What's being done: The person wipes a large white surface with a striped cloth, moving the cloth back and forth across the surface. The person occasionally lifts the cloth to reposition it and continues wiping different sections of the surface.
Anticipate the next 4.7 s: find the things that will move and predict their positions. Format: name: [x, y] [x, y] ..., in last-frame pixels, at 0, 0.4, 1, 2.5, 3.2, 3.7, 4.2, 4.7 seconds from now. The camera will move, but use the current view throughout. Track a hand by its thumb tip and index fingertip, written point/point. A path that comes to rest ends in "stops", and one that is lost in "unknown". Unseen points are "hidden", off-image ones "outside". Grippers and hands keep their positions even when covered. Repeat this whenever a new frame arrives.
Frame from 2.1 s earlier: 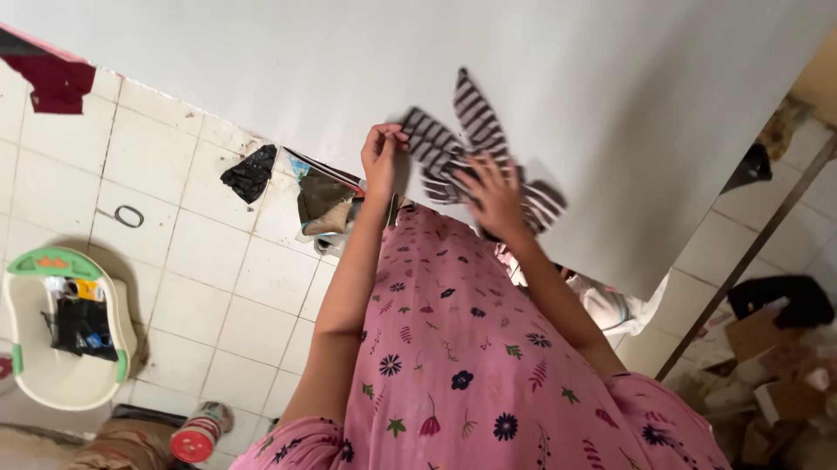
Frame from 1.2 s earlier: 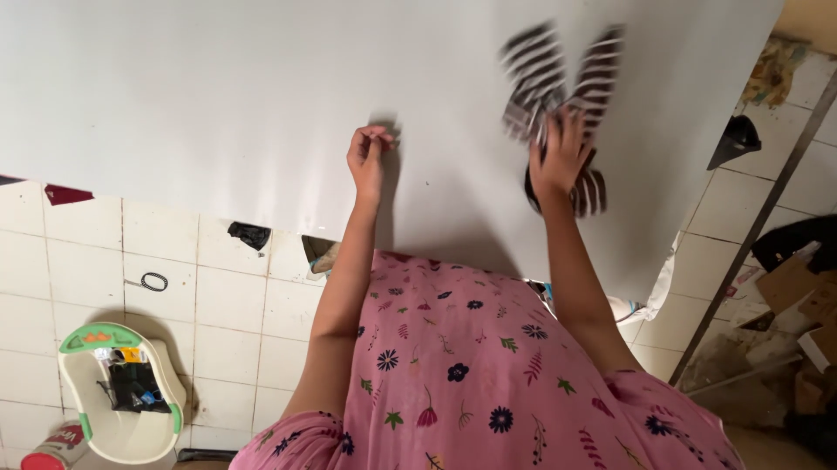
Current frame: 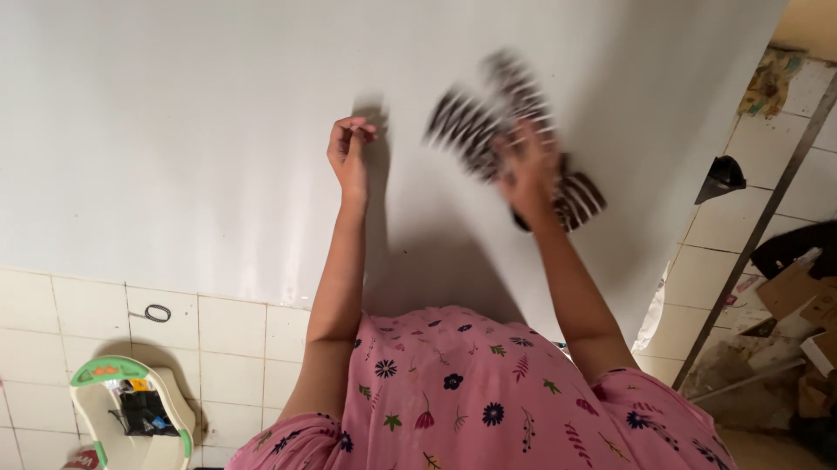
brown and white striped cloth: [515, 142] [472, 109] [554, 49] [452, 147] [472, 186] [478, 159] [536, 155] [558, 150]
left hand: [357, 128]/[363, 120] [358, 128]/[365, 119] [369, 125]/[376, 115] [377, 144]/[387, 138] [394, 155]/[404, 151] stops
right hand: [501, 168]/[497, 133] [449, 132]/[438, 94] [529, 35]/[552, 0] [435, 179]/[429, 142] [451, 201]/[445, 174] [451, 169]/[463, 139] [510, 164]/[531, 131] [535, 155]/[547, 129]

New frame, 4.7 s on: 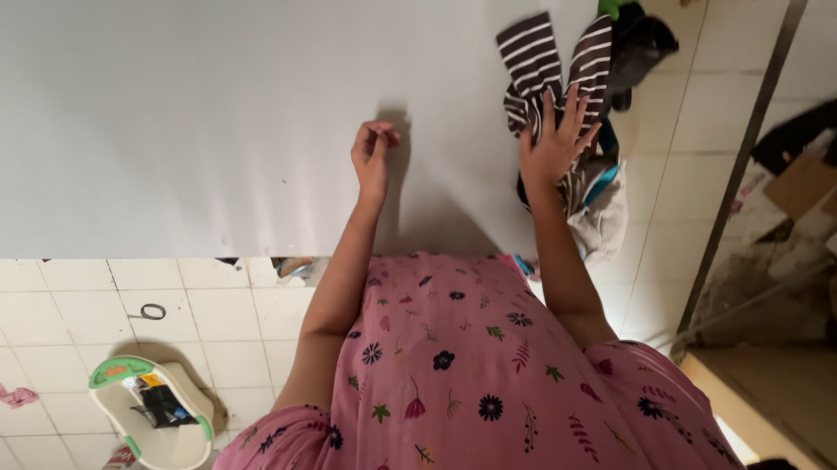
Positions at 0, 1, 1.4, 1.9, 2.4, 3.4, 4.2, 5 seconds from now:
brown and white striped cloth: [557, 111] [492, 132] [501, 55] [564, 36] [568, 36] [403, 25] [476, 61] [495, 178]
left hand: [382, 133]/[391, 126] [380, 117]/[388, 110] [384, 113]/[392, 104] [377, 113]/[382, 103] [373, 105]/[379, 97] [365, 102]/[368, 92] [381, 112]/[386, 105] [382, 149]/[387, 141]
right hand: [533, 118]/[544, 88] [473, 149]/[469, 110] [477, 74]/[485, 29] [534, 39]/[557, 0] [542, 57]/[556, 5] [386, 52]/[361, 8] [452, 91]/[470, 44] [484, 197]/[481, 177]

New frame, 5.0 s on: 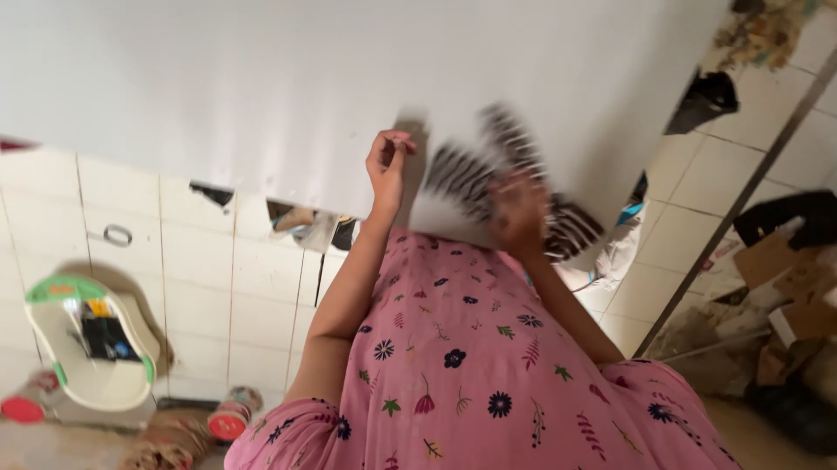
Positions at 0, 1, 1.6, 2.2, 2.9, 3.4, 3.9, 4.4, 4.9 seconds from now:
brown and white striped cloth: [509, 191] [529, 51] [547, 62] [537, 65] [470, 118] [427, 139] [388, 151] [417, 142] [412, 142]
left hand: [402, 145]/[409, 138] [388, 148]/[390, 136] [381, 141]/[384, 131] [362, 145]/[363, 133] [354, 140]/[357, 129] [348, 150]/[351, 137] [302, 159]/[307, 149] stops
right hand: [495, 207]/[495, 187] [502, 46]/[513, 11] [513, 78]/[528, 39] [509, 83]/[516, 42] [457, 141]/[447, 108] [412, 164]/[398, 136] [372, 178]/[360, 146] [399, 154]/[402, 121] [395, 156]/[398, 122]

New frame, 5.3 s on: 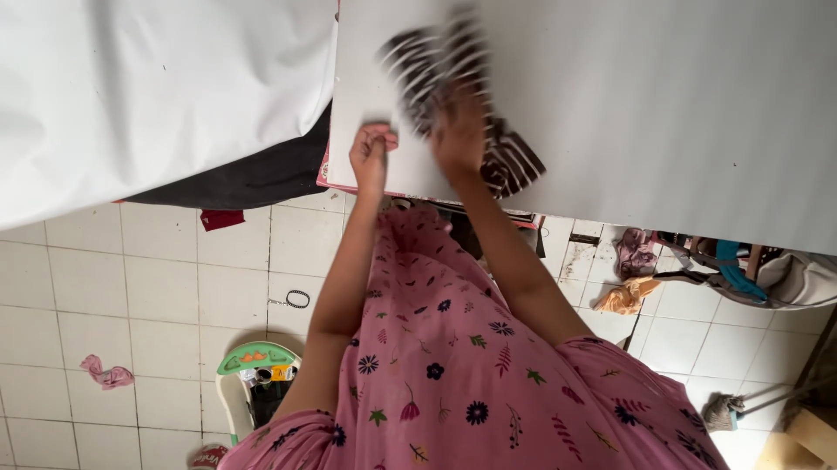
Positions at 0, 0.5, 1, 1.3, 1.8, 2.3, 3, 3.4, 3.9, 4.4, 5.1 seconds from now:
brown and white striped cloth: [456, 104] [549, 90] [539, 127] [435, 130] [539, 116] [553, 147] [558, 120] [477, 114] [479, 61] [562, 84] [567, 141]
left hand: [381, 136]/[388, 125] [376, 135]/[383, 125] [362, 131]/[370, 123] [365, 130]/[374, 121] [369, 128]/[382, 121] [393, 125]/[404, 125] [399, 129]/[409, 123] [395, 121]/[404, 115] [392, 116]/[404, 106] [392, 117]/[402, 103] [387, 111]/[399, 105]
right hand: [447, 123]/[441, 82] [524, 98]/[534, 74] [522, 140]/[525, 111] [422, 152]/[430, 117] [513, 125]/[529, 93] [539, 153]/[548, 135] [534, 132]/[551, 101] [470, 137]/[465, 101] [468, 84]/[466, 76] [542, 83]/[570, 49] [553, 141]/[574, 112]

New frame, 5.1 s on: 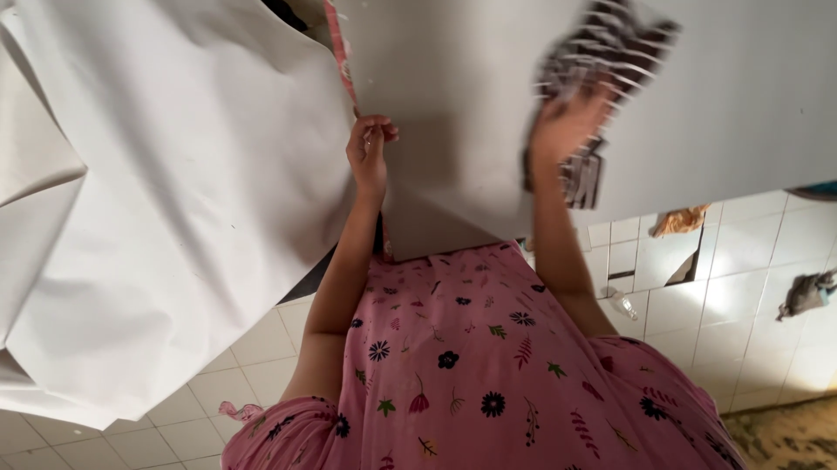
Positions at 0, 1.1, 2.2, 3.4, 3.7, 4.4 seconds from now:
brown and white striped cloth: [587, 97] [526, 144] [471, 151] [572, 95] [460, 135] [470, 119]
left hand: [379, 128]/[388, 120] [379, 125]/[390, 119] [399, 131]/[411, 127] [388, 131]/[397, 123] [388, 122]/[398, 116] [397, 127]/[406, 119]
right hand: [573, 99]/[588, 64] [520, 157]/[511, 139] [453, 172]/[446, 140] [546, 104]/[564, 68] [445, 160]/[437, 126] [457, 136]/[450, 108]

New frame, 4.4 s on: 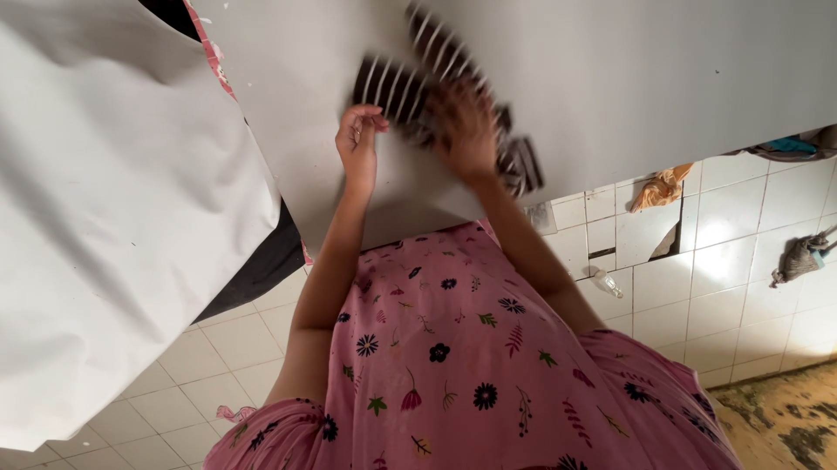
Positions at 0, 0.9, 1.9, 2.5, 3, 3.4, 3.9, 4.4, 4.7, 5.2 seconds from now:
brown and white striped cloth: [447, 104] [518, 84] [443, 67] [423, 34] outside outside [498, 9] [457, 110] [409, 80] [450, 72]
left hand: [371, 119]/[380, 110] [360, 119]/[365, 107] [324, 97]/[329, 84] [332, 80]/[336, 69] [326, 69]/[329, 54] [325, 76]/[328, 60] [323, 78]/[327, 64] [309, 78]/[318, 72] [312, 92]/[318, 81] [302, 109]/[309, 98]
right hand: [436, 124]/[426, 95] [500, 99]/[503, 62] [431, 113]/[414, 70] [422, 70]/[395, 23] [389, 18]/outside outside [478, 28]/outside [459, 117]/[441, 83] [402, 102]/[396, 71] [443, 87]/[424, 62]

